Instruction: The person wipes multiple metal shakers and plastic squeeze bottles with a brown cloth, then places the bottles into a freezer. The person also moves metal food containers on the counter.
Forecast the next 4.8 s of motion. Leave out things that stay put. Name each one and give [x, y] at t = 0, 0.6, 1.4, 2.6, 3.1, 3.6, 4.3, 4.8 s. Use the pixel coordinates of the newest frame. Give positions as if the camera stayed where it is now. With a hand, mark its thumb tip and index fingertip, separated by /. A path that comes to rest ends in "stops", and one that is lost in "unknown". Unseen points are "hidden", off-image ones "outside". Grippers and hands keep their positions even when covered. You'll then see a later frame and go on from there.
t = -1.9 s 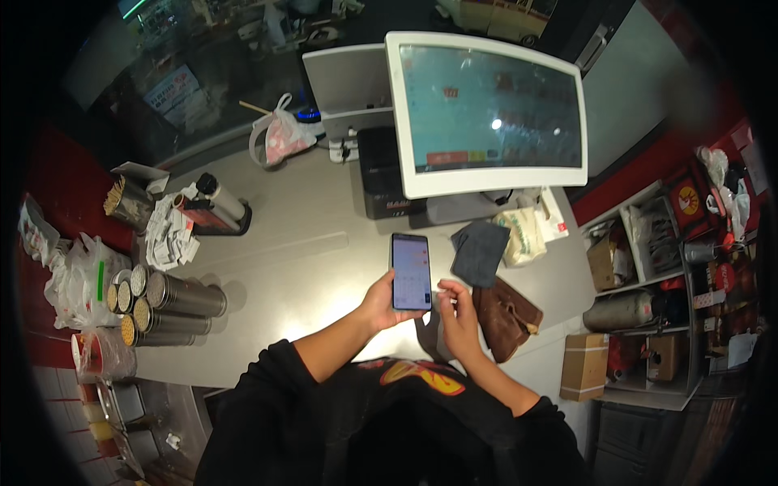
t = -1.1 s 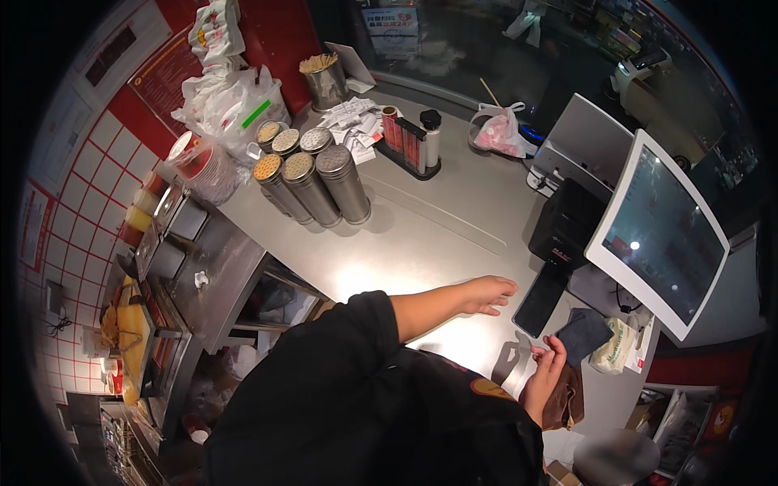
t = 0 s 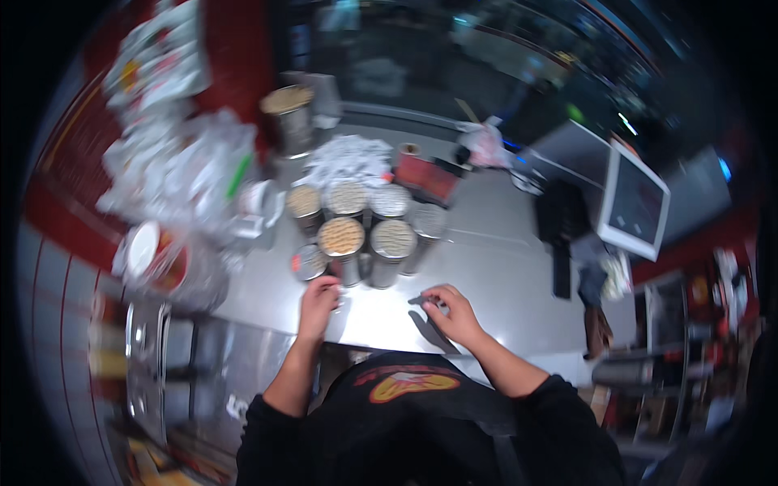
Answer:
brown cloth: [596, 330] [587, 342] [515, 290] [489, 327] [533, 290] [453, 248] [462, 292] [464, 296]
metal shaker with grey perforated lid: [422, 237] [422, 237] [422, 237] [422, 237] [422, 237] [413, 233] [457, 254] [462, 254]
left hand: [336, 288]/[335, 282] [378, 306]/[375, 297] [470, 299]/[468, 284] [476, 336]/[468, 331] [455, 283]/[446, 263] [422, 259]/[387, 232] [451, 289]/[431, 239] [448, 253]/[442, 231]
right hand: [428, 308]/[427, 296] [575, 348]/[577, 342] [542, 293]/[546, 288] [494, 300]/[490, 290] [557, 250]/[524, 242] [451, 210]/[432, 205] [474, 247]/[467, 234] [482, 250]/[472, 238]

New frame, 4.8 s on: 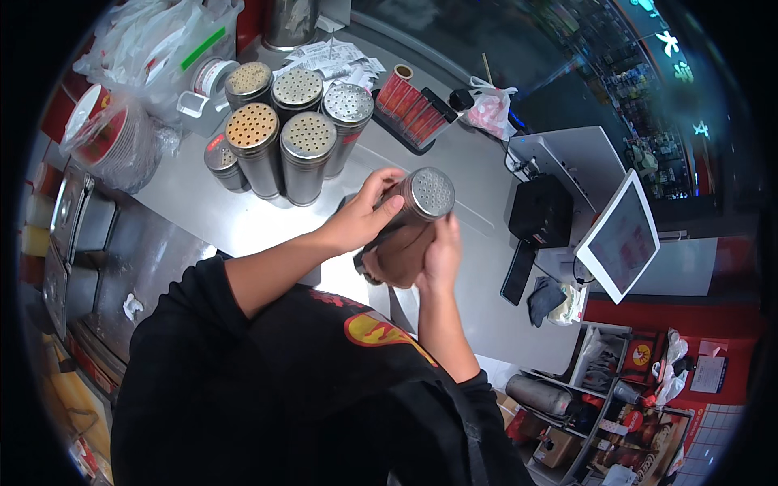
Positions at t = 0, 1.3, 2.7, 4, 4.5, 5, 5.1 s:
brown cloth: [400, 254] [380, 262] [400, 258] [395, 217] [409, 206] [408, 214] [414, 221]
metal shaker with grey perforated lid: [416, 204] [397, 198] [465, 200] stops
metal shaker with beige perforated lid: [306, 158] [306, 158] [307, 158] [375, 206] [380, 204] [384, 198] [397, 205]
left hand: [399, 197]/[402, 169] [415, 222]/[406, 179] [330, 197]/[281, 148] [337, 239]/[346, 191] [370, 210]/[371, 165] [390, 220]/[378, 152] [387, 216]/[387, 161]
right hand: [441, 210]/[436, 193] [403, 220]/[388, 215] [443, 238]/[419, 232] [423, 225]/[403, 190] [435, 207]/[412, 176] [412, 215]/[425, 186] [430, 217]/[433, 187]

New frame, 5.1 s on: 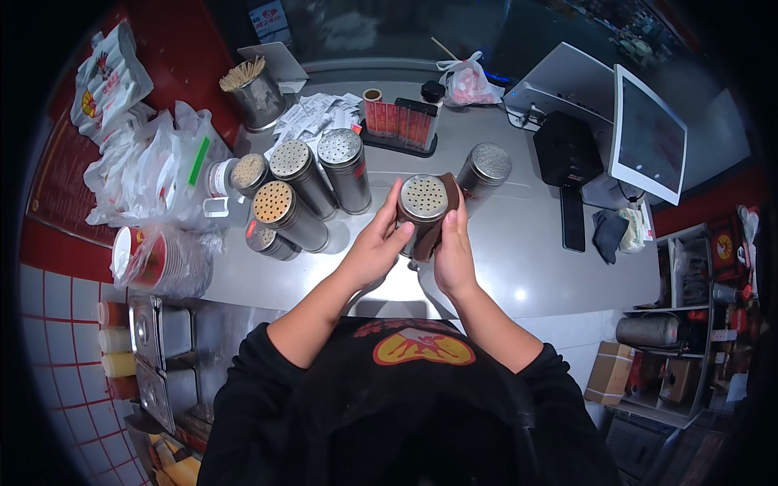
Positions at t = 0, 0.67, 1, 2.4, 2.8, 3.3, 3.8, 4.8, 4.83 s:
brown cloth: [442, 219] [441, 243] [460, 238] [440, 253] [430, 261] [523, 266] [501, 272] [456, 256] [459, 255]
metal shaker with beige perforated lid: [422, 211] [425, 214] [445, 221] [412, 211] [417, 188] [442, 173] stops
metal shaker with orange perforated lid: [289, 216] [289, 216] [289, 216] [289, 216] [289, 216] [289, 216] [293, 217] [409, 260] [411, 258]
left hand: [416, 225]/[396, 179] [430, 231]/[398, 172] [440, 234]/[421, 182] [403, 209]/[401, 163] [434, 182]/[386, 153] [444, 205]/[398, 161] [320, 217]/[270, 202] [393, 309]/[419, 260] [399, 306]/[416, 256]
right hand: [453, 208]/[446, 181] [449, 239]/[447, 214] [474, 229]/[466, 205] [463, 204]/[429, 201] [464, 221]/[440, 226] [544, 252]/[527, 239] [491, 273]/[482, 247] [456, 246]/[406, 231] [454, 244]/[407, 229]

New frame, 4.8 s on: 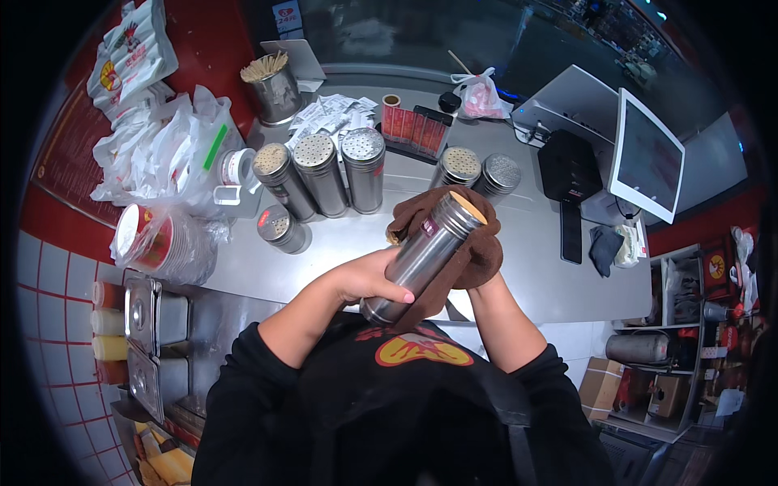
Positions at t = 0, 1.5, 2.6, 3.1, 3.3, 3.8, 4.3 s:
brown cloth: [474, 253] [526, 265] [475, 270] [465, 259] [441, 266] [482, 275] [512, 276]
metal shaker with orange perforated lid: [424, 255] [471, 268] [492, 218] [423, 188] [413, 187] [392, 194] [448, 189]
left hand: [410, 302]/[425, 256] [403, 313]/[430, 284] [450, 275]/[417, 226] [447, 185]/[435, 152] [455, 210]/[416, 168] [407, 194]/[369, 168] [460, 203]/[420, 173]
right hand: [471, 241]/[425, 226] [499, 288]/[479, 206] [436, 259]/[437, 237] [433, 252]/[420, 215] [467, 215]/[428, 210] [472, 280]/[470, 270] [491, 302]/[494, 274]

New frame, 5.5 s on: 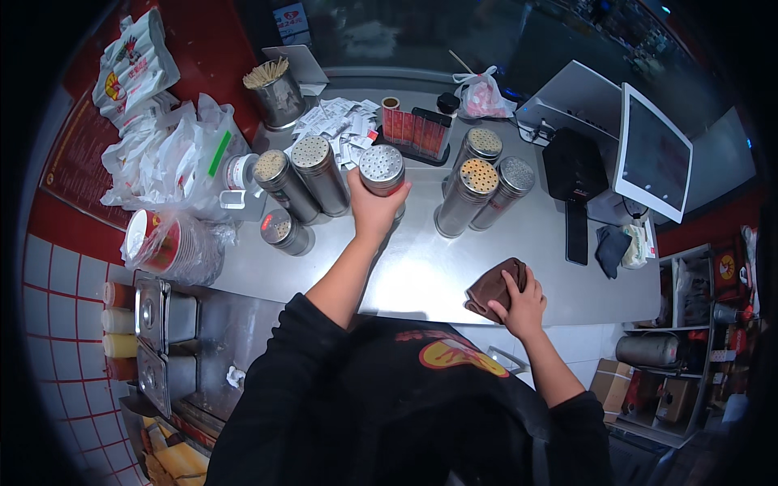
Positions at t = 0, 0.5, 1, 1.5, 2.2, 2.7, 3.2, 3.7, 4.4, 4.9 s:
brown cloth: [495, 289] [403, 242] [417, 237] [404, 276] [409, 282] [415, 267] [410, 285] [414, 261] [423, 280] [483, 268]
metal shaker with white lid and red label: [382, 182] [401, 233] [395, 232] [392, 231] [401, 235] [400, 233] [400, 229] [392, 225] [368, 211] [422, 169]
left hand: [408, 186]/[366, 165] [414, 253]/[376, 197] [392, 252]/[373, 202] [394, 256]/[373, 195] [381, 254]/[373, 208] [384, 264]/[380, 217] [381, 256]/[377, 210] [411, 244]/[390, 204] [394, 221]/[368, 199] [444, 187]/[403, 153]
right hand: [499, 298]/[510, 276] [415, 239]/[426, 201] [416, 242]/[432, 207] [413, 247]/[422, 211] [413, 255]/[430, 217] [412, 256]/[436, 215] [408, 259]/[424, 222] [404, 254]/[420, 216] [424, 233]/[405, 245] [471, 276]/[473, 253]

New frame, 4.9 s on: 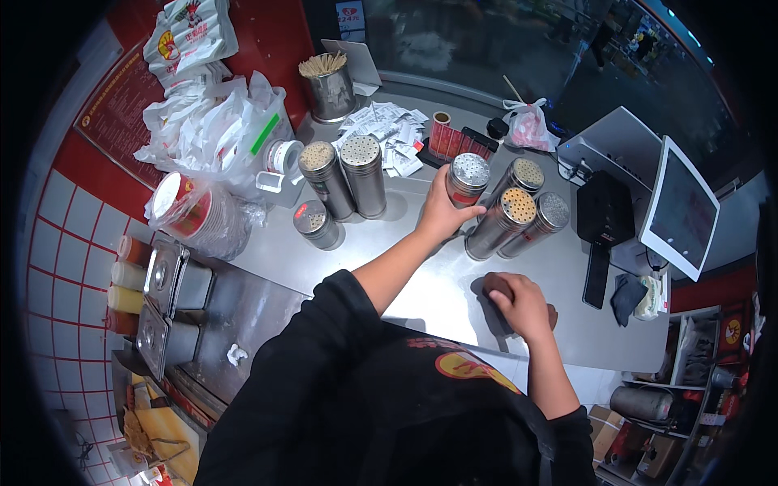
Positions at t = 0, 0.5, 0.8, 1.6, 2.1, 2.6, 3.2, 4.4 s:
brown cloth: [503, 295] [500, 305] [480, 301] [439, 237] [427, 252] [442, 242] [431, 242] [500, 250]
metal shaker with cream perforated lid: [363, 175] [370, 166] [379, 193] [407, 235] [408, 234] [408, 230] [413, 228] [440, 248]
left hand: [480, 209]/[446, 169] [394, 178]/[344, 172] [406, 194]/[365, 180] [391, 258]/[385, 218] [377, 285]/[379, 234] [400, 246]/[413, 194] [432, 258]/[426, 219] [415, 285]/[403, 235]
right hand: [491, 301]/[496, 279] [509, 319]/[515, 308] [520, 284]/[487, 270] [457, 236]/[441, 213] [451, 241]/[434, 227] [462, 230]/[449, 207] [407, 238]/[441, 196] [525, 229]/[502, 196]

